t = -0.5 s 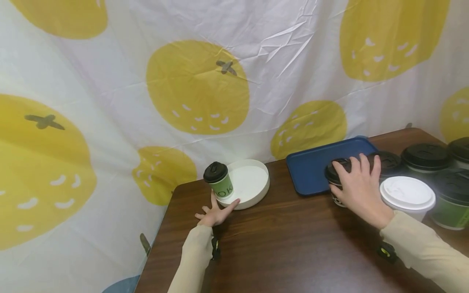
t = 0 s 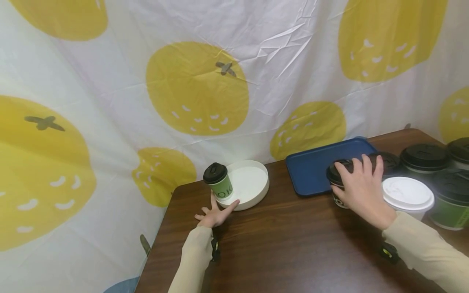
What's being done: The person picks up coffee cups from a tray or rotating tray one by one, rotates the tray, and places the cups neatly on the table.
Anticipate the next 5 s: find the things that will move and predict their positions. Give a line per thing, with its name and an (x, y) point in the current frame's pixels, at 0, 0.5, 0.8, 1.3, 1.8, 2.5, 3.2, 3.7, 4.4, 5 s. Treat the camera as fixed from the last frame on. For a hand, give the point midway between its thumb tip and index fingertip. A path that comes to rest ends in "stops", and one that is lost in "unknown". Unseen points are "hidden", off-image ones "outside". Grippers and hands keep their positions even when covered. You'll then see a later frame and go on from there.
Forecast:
right hand: (323, 173) (321, 174) (322, 173) (322, 174) (323, 174) (322, 175) (323, 175) (299, 178) (236, 180) (206, 174)

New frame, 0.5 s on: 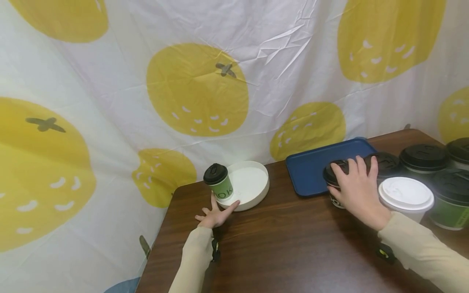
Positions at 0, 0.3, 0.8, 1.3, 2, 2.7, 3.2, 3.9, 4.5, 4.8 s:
right hand: (320, 174) (321, 173) (322, 174) (322, 174) (322, 175) (323, 176) (299, 179) (236, 180) (206, 175) (206, 176)

